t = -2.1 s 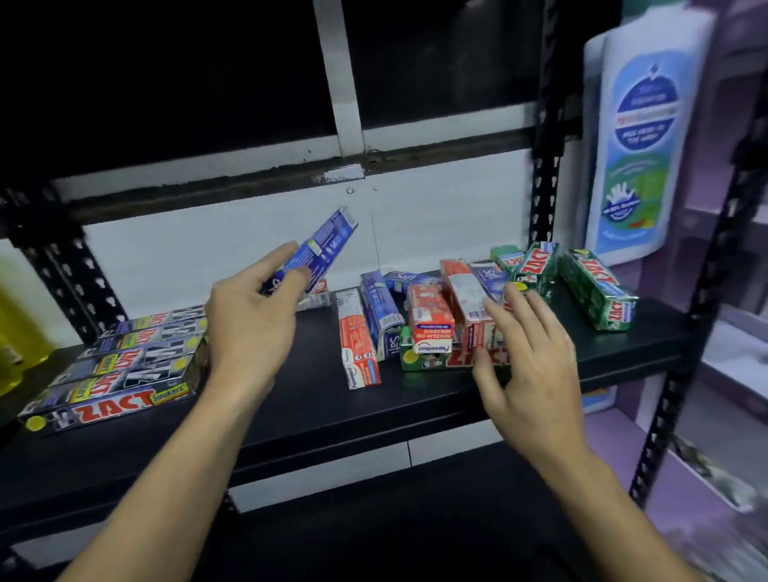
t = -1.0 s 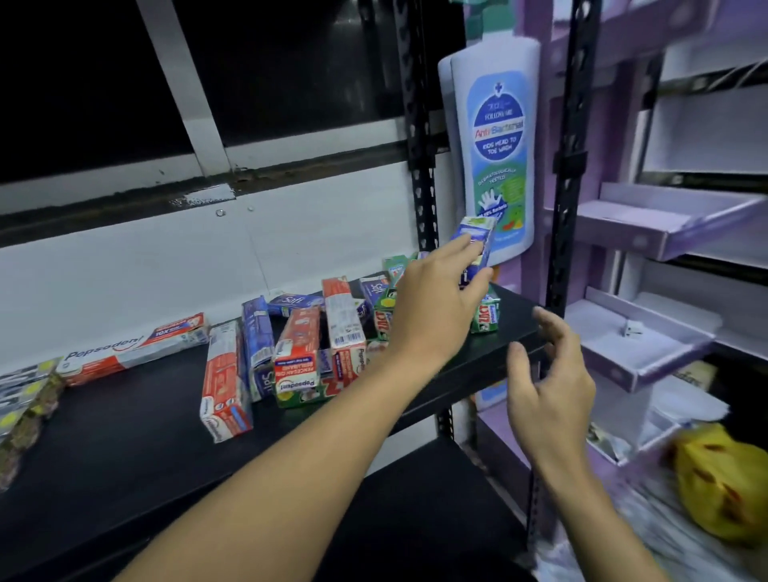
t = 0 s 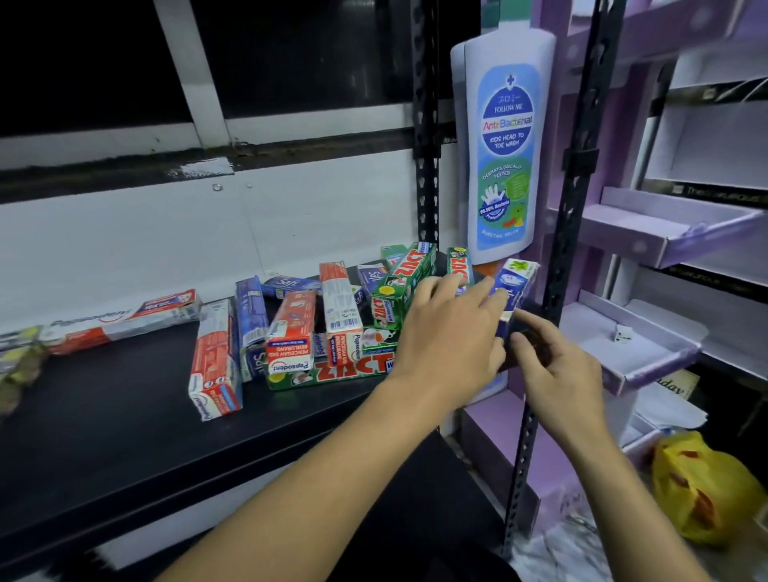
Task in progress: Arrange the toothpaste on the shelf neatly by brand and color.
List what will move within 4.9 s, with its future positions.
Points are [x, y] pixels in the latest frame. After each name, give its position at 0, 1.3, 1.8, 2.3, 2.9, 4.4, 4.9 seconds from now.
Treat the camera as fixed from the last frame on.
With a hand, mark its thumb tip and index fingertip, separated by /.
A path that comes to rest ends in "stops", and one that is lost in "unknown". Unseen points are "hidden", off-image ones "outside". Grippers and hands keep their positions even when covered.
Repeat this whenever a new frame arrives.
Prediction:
red and white Pepsodent box: [215, 358] [141, 378] [87, 407] [113, 400] [128, 356] [116, 339] [115, 340]
left hand: [503, 333]/[502, 283] [151, 416]/[127, 406] [46, 432]/[35, 424] [4, 426]/[29, 419] outside outside outside
right hand: [517, 337]/[511, 311] [196, 433]/[178, 405] [179, 426]/[164, 386] [109, 434]/[91, 369] [111, 370]/[117, 333] [142, 335]/[167, 311] [150, 342]/[168, 301]

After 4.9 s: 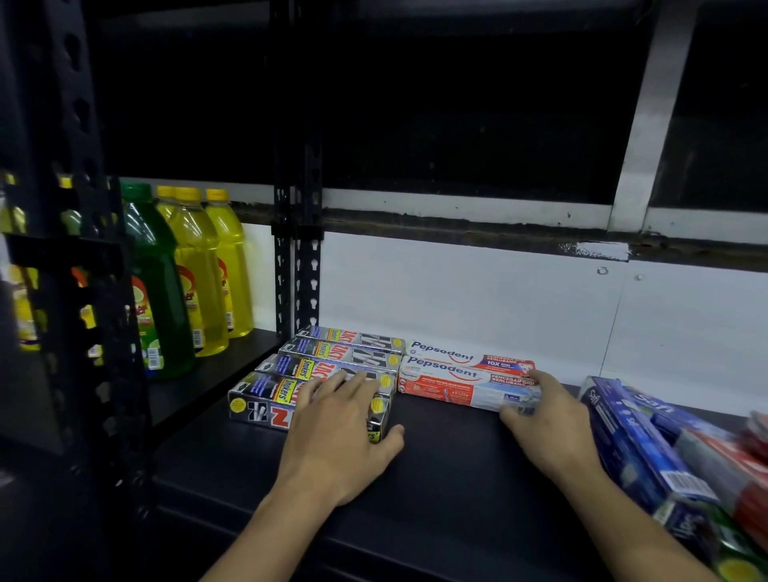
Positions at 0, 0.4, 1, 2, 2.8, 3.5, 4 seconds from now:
red and white Pepsodent box: [726, 470] [726, 470] [726, 470] [726, 470] outside [513, 473] [544, 475]
left hand: [407, 416]/[383, 365] [405, 419]/[384, 370] [394, 415]/[385, 372] [393, 420]/[382, 380] stops
right hand: [508, 405]/[530, 369] [509, 406]/[556, 365] [512, 406]/[553, 363] outside outside outside/[533, 523] [600, 565]/[609, 531]

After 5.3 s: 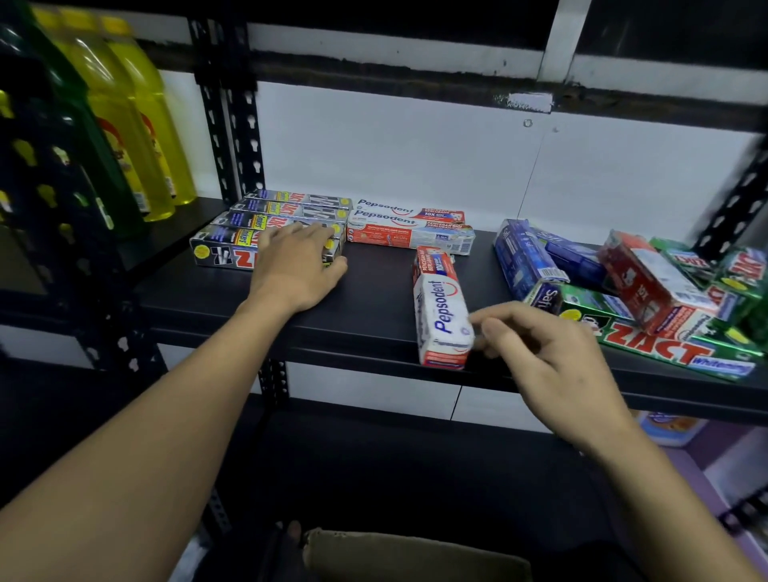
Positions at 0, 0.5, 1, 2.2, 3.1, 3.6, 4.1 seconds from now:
red and white Pepsodent box: [440, 306] [417, 298] [406, 269] [405, 242] stops
left hand: [344, 253]/[332, 226] [339, 236]/[334, 236] [331, 237]/[329, 231] [353, 257]/[351, 232] [358, 261]/[351, 222] [354, 260]/[346, 220] [344, 254]/[333, 220]
right hand: [489, 320]/[469, 322] [439, 308]/[422, 281] [393, 265]/[423, 260] [429, 259]/[452, 237] [448, 253]/[479, 240] stops

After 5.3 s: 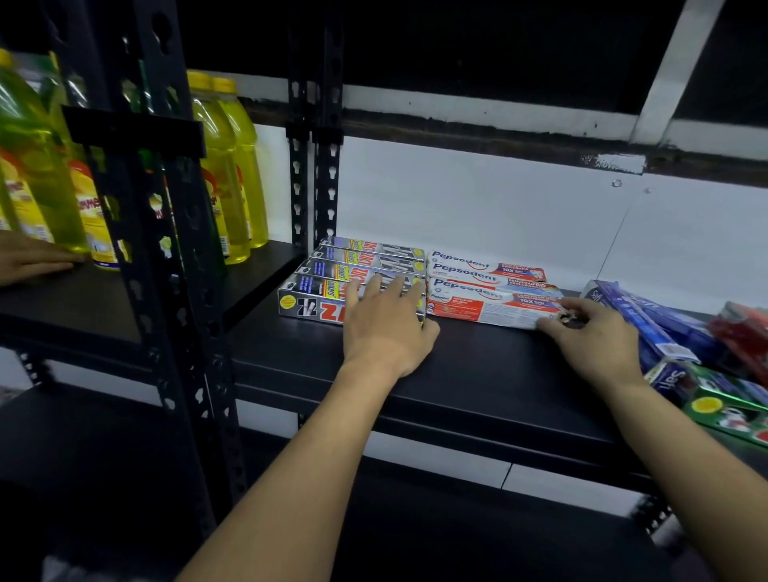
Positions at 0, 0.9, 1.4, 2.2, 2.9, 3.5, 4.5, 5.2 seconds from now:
red and white Pepsodent box: [496, 304] [511, 302] stops
red and white Pepsodent box: [744, 336] [744, 336] [744, 336] [738, 347] [534, 380] [553, 403] [537, 356] [533, 343]
left hand: [434, 310]/[422, 275] [539, 334]/[514, 298] [708, 380]/[699, 336] [754, 368]/[754, 324] [577, 456]/[536, 391] [594, 474]/[575, 435] [473, 333]/[450, 287] [464, 318]/[432, 288]
right hand: [541, 319]/[557, 301] [697, 358]/[700, 325] outside outside [559, 479]/[568, 401] [628, 431]/[615, 402] [614, 389]/[634, 373] [591, 373]/[609, 357]

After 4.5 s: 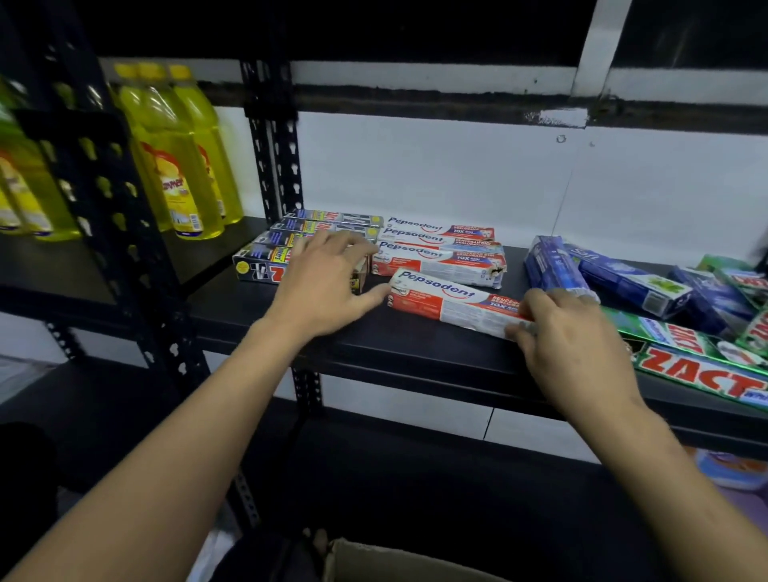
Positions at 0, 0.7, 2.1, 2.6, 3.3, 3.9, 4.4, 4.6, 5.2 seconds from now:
red and white Pepsodent box: [460, 305] [457, 293] [437, 283] [437, 282] [437, 282] [437, 282] [430, 281] stops
left hand: [390, 284]/[376, 246] [388, 273]/[369, 249] [372, 273]/[377, 250] [375, 273]/[373, 250] [376, 274]/[376, 253] [377, 275]/[375, 255] [429, 275]/[419, 250] [528, 284]/[520, 257] [596, 276]/[567, 260]
right hand: [513, 327]/[531, 313] [503, 317]/[517, 302] [493, 296]/[510, 275] [495, 294]/[500, 278] [499, 296]/[502, 275] [504, 293]/[504, 277] [613, 293]/[607, 278] [718, 301]/[713, 280] outside/[763, 304]

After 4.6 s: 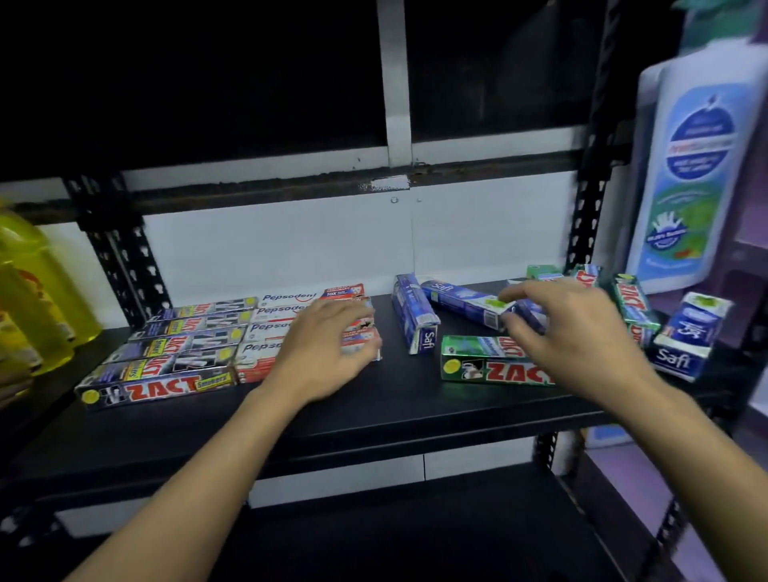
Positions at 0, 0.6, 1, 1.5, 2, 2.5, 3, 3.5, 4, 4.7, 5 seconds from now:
blue Safi toothpaste box: [414, 312] [417, 302] [414, 308] [422, 311] [442, 304] [443, 307] [448, 308] [448, 306] [445, 302] [444, 297] [437, 294]
blue Safi toothpaste box: [468, 304] [468, 304] [469, 300] [477, 277] [528, 266] [525, 266] [526, 269] [520, 277] stops
left hand: [377, 338]/[372, 313] [443, 310]/[419, 301] [441, 308]/[412, 288] [441, 313]/[418, 294] [446, 305]/[433, 289] [450, 310]/[440, 315] [455, 314]/[444, 309] [452, 316]/[442, 309] [373, 327]/[358, 324] [364, 334]/[353, 322] [363, 332]/[353, 322]
right hand: [506, 318]/[501, 302] [543, 306]/[547, 307] [466, 301]/[469, 278] [476, 270]/[489, 270] [544, 258]/[540, 248] [552, 257]/[545, 248] [525, 256]/[535, 257] [513, 280]/[516, 265] [429, 304]/[451, 304] [472, 307]/[456, 292] [445, 300]/[440, 289]

